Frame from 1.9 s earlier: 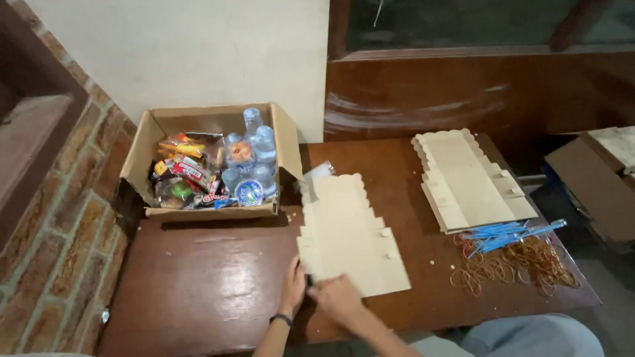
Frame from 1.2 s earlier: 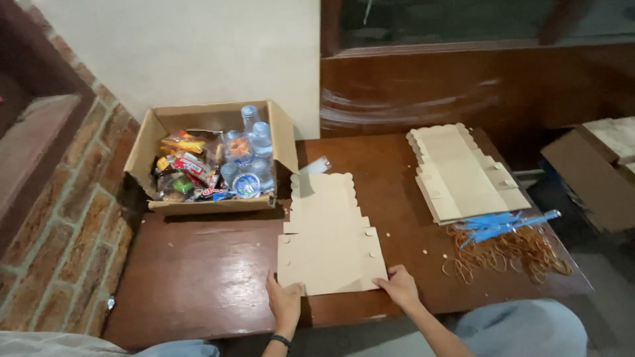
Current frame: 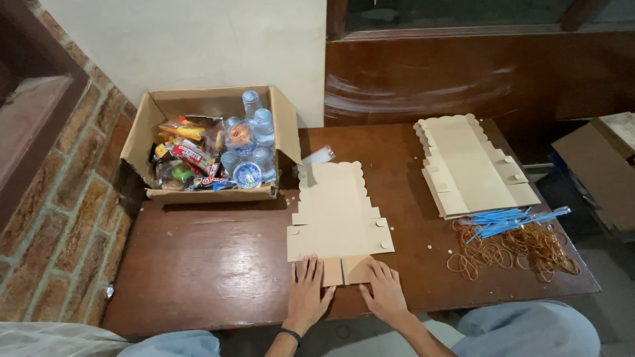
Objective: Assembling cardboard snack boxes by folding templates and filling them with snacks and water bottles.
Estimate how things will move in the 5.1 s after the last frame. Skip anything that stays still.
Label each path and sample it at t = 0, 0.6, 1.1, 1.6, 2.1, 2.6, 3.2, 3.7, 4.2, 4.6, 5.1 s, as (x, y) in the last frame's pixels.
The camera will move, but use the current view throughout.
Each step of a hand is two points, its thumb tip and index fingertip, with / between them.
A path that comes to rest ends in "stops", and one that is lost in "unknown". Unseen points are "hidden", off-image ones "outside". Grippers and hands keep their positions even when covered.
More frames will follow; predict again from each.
scalloped cardboard box template: (336, 222) (336, 233) (335, 234) (333, 236) (339, 241) (338, 242) (337, 242) (337, 241) (336, 244) stops
left hand: (335, 285)/(321, 258) (315, 278)/(319, 275) (318, 269)/(317, 269) (320, 291)/(316, 274) (325, 292)/(308, 277) (315, 290)/(281, 264) (322, 293)/(312, 255) (318, 293)/(316, 240) (325, 300)/(315, 252) (326, 297)/(316, 275) (318, 271)/(315, 278)
right hand: (359, 283)/(365, 261) (367, 283)/(364, 274) (364, 269)/(368, 267) (365, 290)/(369, 272) (366, 289)/(386, 262) (368, 288)/(403, 257) (357, 292)/(374, 251) (359, 296)/(362, 238) (360, 298)/(360, 250) (363, 296)/(361, 274) (360, 268)/(362, 264)

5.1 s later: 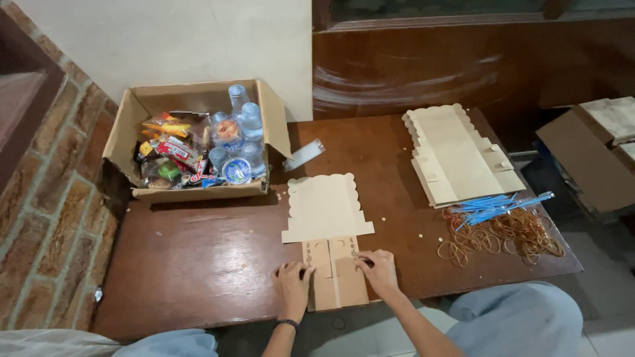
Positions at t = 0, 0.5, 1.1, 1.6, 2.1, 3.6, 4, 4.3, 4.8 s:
left hand: (313, 265)/(309, 272) (313, 264)/(283, 238) (319, 266)/(303, 229) (304, 261)/(305, 221) (318, 267)/(308, 233) (311, 318)/(319, 275) (317, 304)/(314, 272) (321, 291)/(312, 277) (314, 304)/(314, 284)
right hand: (354, 261)/(356, 256) (350, 257)/(376, 227) (350, 263)/(356, 221) (353, 262)/(350, 213) (349, 264)/(349, 230) (363, 316)/(355, 276) (369, 297)/(356, 272) (364, 305)/(359, 274) (377, 282)/(363, 275)

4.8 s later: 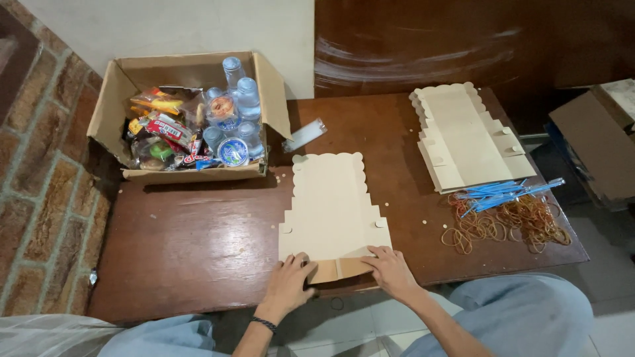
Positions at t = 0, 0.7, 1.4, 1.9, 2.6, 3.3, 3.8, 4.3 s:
left hand: (313, 290)/(313, 270) (312, 259)/(305, 257) (305, 262)/(313, 255) (301, 266)/(312, 255) (315, 265)/(311, 256) (315, 270)/(322, 250) (317, 271)/(320, 255) (315, 272)/(319, 255)
right hand: (377, 268)/(363, 260) (361, 257)/(367, 260) (313, 292)/(311, 269) (337, 287)/(336, 264) (367, 267)/(365, 256) (373, 242)/(378, 222) unknown

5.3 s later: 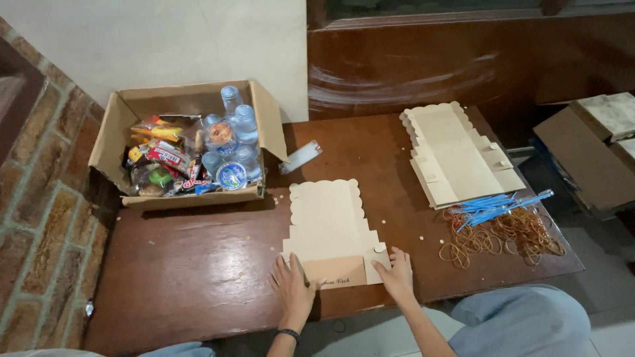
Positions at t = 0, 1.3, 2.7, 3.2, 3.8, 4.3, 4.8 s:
scalloped cardboard box template: (329, 238) (326, 237) (328, 257) stops
left hand: (318, 281)/(291, 255) (325, 294)/(310, 272) (315, 299)/(308, 284) (316, 296)/(282, 273) (317, 299)/(302, 261) (306, 294)/(306, 244) (311, 298)/(303, 247)
right hand: (373, 261)/(391, 249) (350, 283)/(349, 268) (359, 295)/(367, 283) (357, 295)/(377, 258) (355, 301)/(361, 247) (357, 298)/(353, 239) (357, 298)/(350, 241)

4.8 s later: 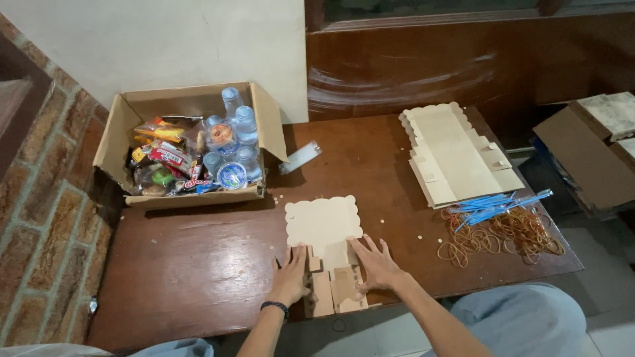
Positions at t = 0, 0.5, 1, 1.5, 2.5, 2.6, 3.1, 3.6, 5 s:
left hand: (311, 296)/(303, 245) (316, 298)/(305, 257) (319, 296)/(306, 267) (310, 274)/(310, 282) (313, 269)/(283, 243) (313, 269)/(283, 243) (313, 270)/(301, 232) (292, 250)/(302, 217) (301, 260)/(295, 236)
right hand: (356, 295)/(350, 239) (355, 299)/(352, 254) (355, 297)/(353, 264) (354, 271)/(354, 272) (347, 266)/(371, 235) (346, 269)/(369, 231) (347, 271)/(348, 225) (350, 269)/(340, 211) (352, 279)/(361, 240)

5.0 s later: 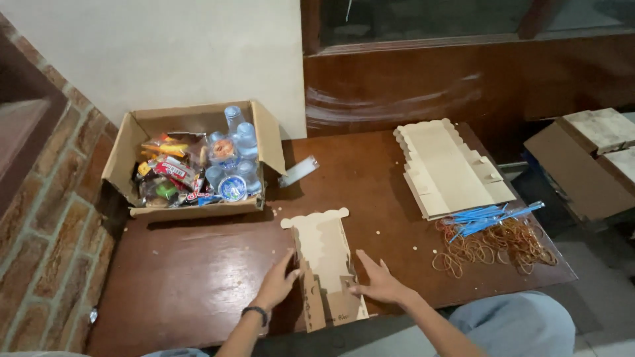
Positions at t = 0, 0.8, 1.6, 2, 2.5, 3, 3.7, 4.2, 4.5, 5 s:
scalloped cardboard box template: (325, 268) (321, 254) (318, 250) (325, 250) (323, 260) (325, 270) (325, 266) (322, 257) (322, 257) (320, 262)
left hand: (299, 273)/(293, 250) (316, 327)/(318, 303) (322, 319)/(300, 281) (317, 313)/(312, 298) (321, 303)/(310, 291) (338, 337)/(309, 291) (329, 327)/(312, 295) (315, 294)/(304, 286) (309, 297)/(301, 287) (312, 313)/(302, 290)
right hand: (348, 291)/(357, 252) (350, 327)/(350, 298) (352, 295)/(353, 265) (350, 282)/(357, 254) (364, 307)/(361, 306) (342, 345)/(345, 307) (345, 339)/(345, 300) (342, 297)/(345, 294) (340, 295)/(348, 296) (359, 301)/(359, 296)

